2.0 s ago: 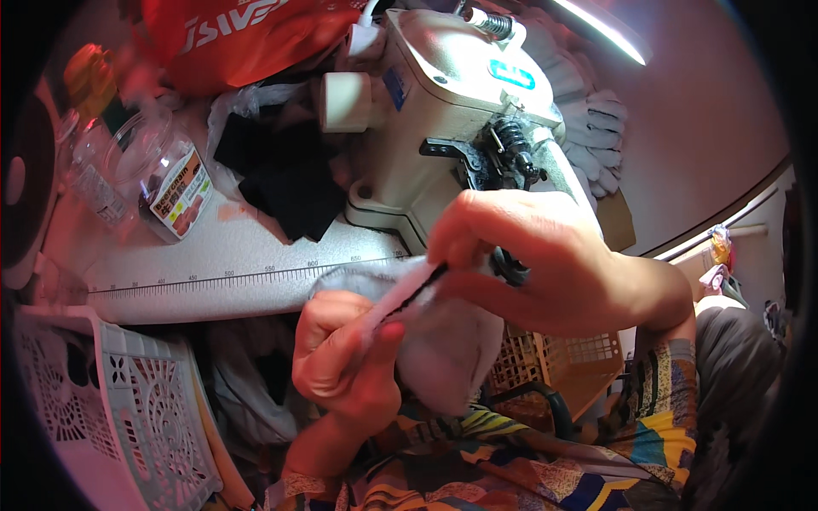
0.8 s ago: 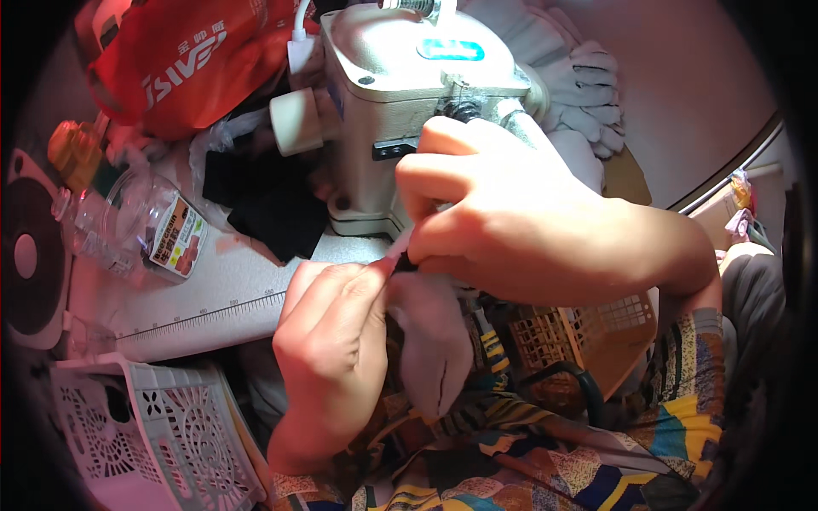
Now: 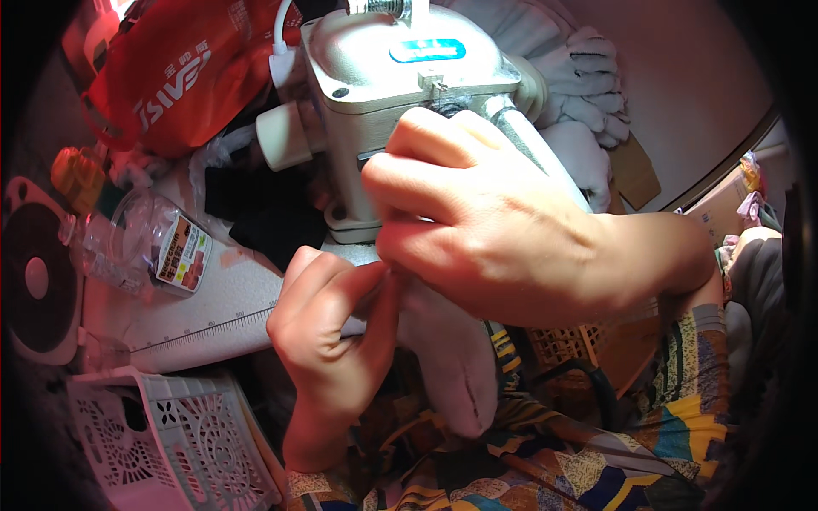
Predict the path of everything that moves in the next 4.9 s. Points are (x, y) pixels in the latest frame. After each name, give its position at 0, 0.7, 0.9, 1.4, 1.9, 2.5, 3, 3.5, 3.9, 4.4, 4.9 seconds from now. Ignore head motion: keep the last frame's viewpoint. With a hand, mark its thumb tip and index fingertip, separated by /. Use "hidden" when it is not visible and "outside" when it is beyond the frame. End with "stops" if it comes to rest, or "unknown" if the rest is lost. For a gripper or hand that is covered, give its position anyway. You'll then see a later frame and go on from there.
white fleece glove with black interior: (441, 339) (440, 318) (446, 310) (440, 324) (513, 237) (478, 297) (446, 268) (448, 276) (437, 276) (444, 266) (533, 240)
left hand: (390, 279)/(383, 267) (417, 244)/(413, 235) (433, 239)/(433, 227) (427, 247)/(428, 228) (424, 260)/(392, 229) (437, 251)/(421, 242) (424, 225)/(424, 225) (416, 220)/(422, 223) (412, 236)/(406, 224) (420, 240)/(410, 240) (458, 248)/(447, 242)
right hand: (418, 270)/(427, 251) (533, 338)/(533, 307) (449, 360)/(442, 322) (441, 319)/(443, 283) (551, 253)/(559, 236) (457, 273)/(431, 256) (453, 277)/(422, 231) (451, 227)/(443, 204) (426, 233)/(422, 220) (489, 279)/(478, 202) (693, 260)/(636, 269)

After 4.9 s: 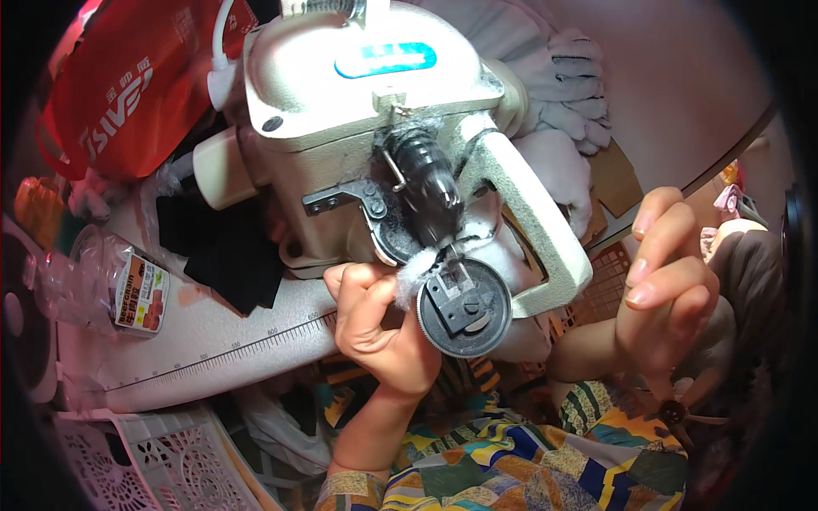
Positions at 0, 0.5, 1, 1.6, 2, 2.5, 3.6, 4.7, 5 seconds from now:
white fleece glove with black interior: (511, 271) (499, 332) (437, 387) (404, 395) (301, 329) (363, 326) (282, 322) (330, 339) (333, 340)
left hand: (426, 283)/(414, 277) (417, 283)/(401, 279) (412, 292)/(394, 279) (392, 294)/(385, 278) (383, 323)/(383, 295) (378, 304)/(365, 299) (386, 334)/(393, 321) (381, 293)/(377, 281) (378, 296)/(374, 287)
right hand: (700, 316)/(631, 315) (456, 292)/(453, 261) (416, 313)/(427, 289) (386, 341)/(391, 290) (386, 347)/(384, 300) (383, 349)/(375, 292) (377, 362)/(369, 305) (363, 359)/(348, 313) (359, 359)/(348, 309)

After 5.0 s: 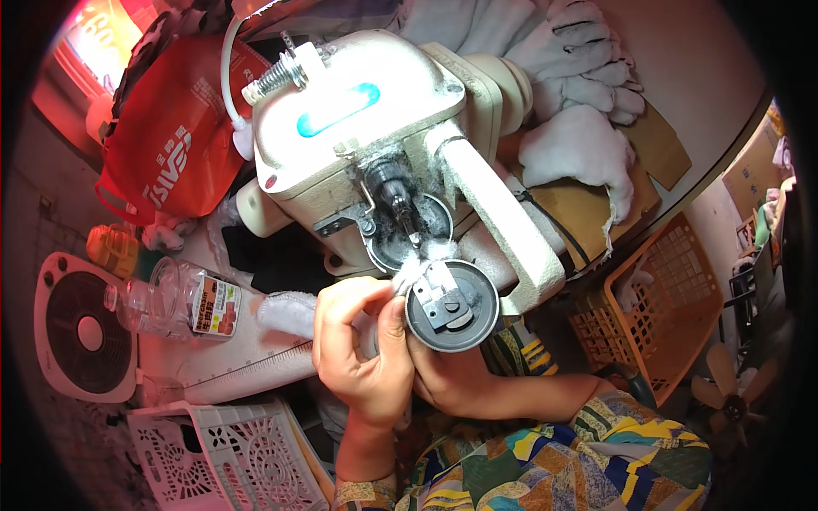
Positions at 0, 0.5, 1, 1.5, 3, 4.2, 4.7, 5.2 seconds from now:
white fleece glove with black interior: (366, 335) (380, 332) (395, 321) (363, 305) (470, 384) (443, 420) (453, 432) (461, 429)
left hand: (393, 296)/(385, 289) (370, 321)/(359, 314) (371, 309)/(372, 290) (320, 335)/(324, 315) (476, 407)/(469, 361) (431, 412)/(415, 388) (448, 435)/(435, 409) (463, 440)/(452, 416)
right hand: (398, 352)/(388, 307) (393, 379)/(389, 330) (412, 370)/(409, 333) (422, 362)/(419, 333) (485, 360)/(481, 348) (512, 474)/(474, 398) (467, 436)/(461, 376) (459, 430)/(462, 409)

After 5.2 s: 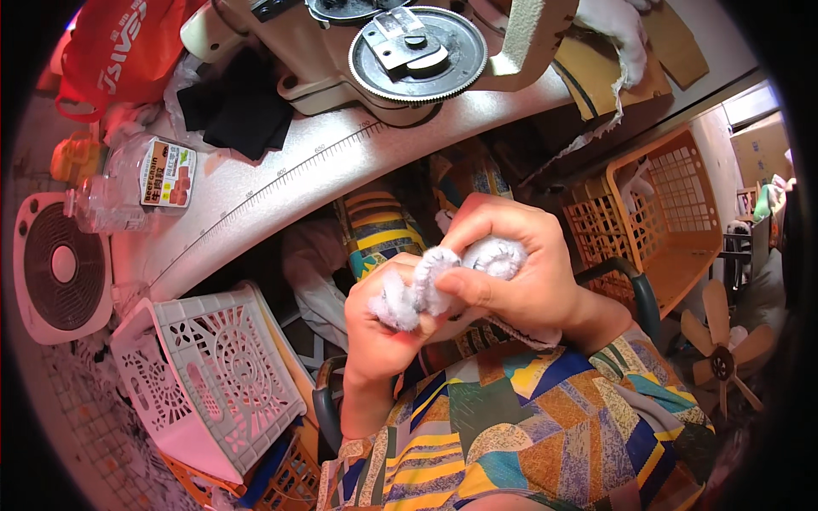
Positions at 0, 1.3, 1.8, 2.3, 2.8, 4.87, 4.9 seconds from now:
white fleece glove with black interior: (444, 294) (422, 262) (415, 262) (417, 260) (427, 259) (460, 345) (460, 349)
left hand: (446, 313)/(432, 277) (347, 215)/(374, 197) (366, 205)/(378, 218) (363, 203)/(376, 200) (335, 254)/(316, 253) (408, 360)/(411, 317) (420, 370)/(409, 324)
right hand: (440, 291)/(444, 262) (427, 227)/(414, 183) (420, 247)/(402, 201) (432, 245)/(427, 163) (506, 275)/(469, 254) (512, 319)/(460, 273) (514, 323)/(459, 273)

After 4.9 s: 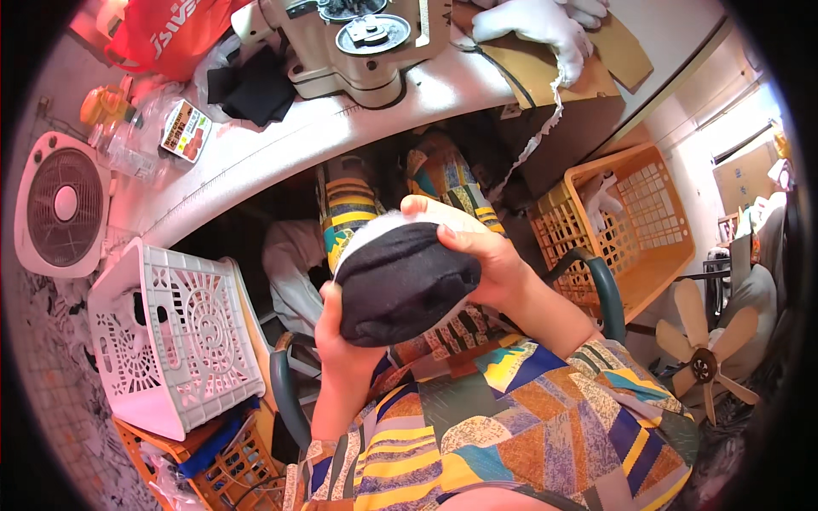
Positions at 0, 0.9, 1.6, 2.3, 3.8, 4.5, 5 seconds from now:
white fleece glove with black interior: (403, 277) (384, 272) (409, 246) (446, 243) (435, 235) (455, 232) (441, 232)
left hand: (367, 301)/(362, 262) (402, 286)/(371, 290) (401, 265)/(372, 260) (447, 282)/(431, 264) (413, 244)/(403, 225) (468, 274)/(462, 251) (422, 238)/(404, 218)
right hand: (445, 234)/(403, 205) (397, 254)/(371, 229) (401, 231)/(388, 182) (419, 213)/(427, 180) (437, 234)/(424, 178) (449, 228)/(447, 212) (433, 233)/(450, 202)

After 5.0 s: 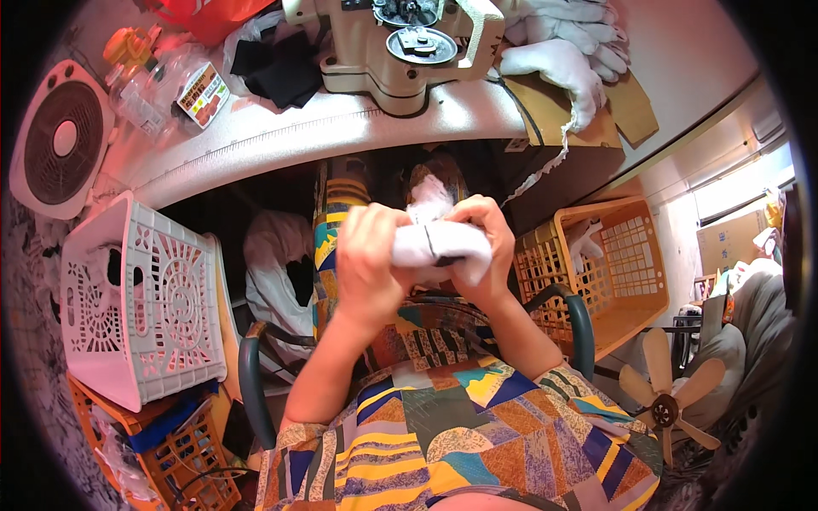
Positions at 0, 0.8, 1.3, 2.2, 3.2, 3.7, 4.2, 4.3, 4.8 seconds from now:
white fleece glove with black interior: (438, 245) (449, 240) (448, 236) (396, 266) (422, 256) (430, 284) (428, 279) stops
left hand: (419, 248)/(406, 225) (423, 283)/(426, 264) (447, 282)/(436, 268) (319, 213)/(337, 192) (409, 245)/(383, 225) (423, 259)/(411, 248) (445, 288)/(427, 234) (440, 294)/(420, 231) (438, 285)/(425, 239)
right hand: (429, 245)/(452, 218) (445, 199)/(457, 177) (439, 217)/(443, 203) (522, 343)/(473, 186) (456, 183)/(436, 164) (449, 180)/(440, 190) (461, 215)/(466, 226) (455, 220)/(461, 229) (452, 248)/(450, 221)

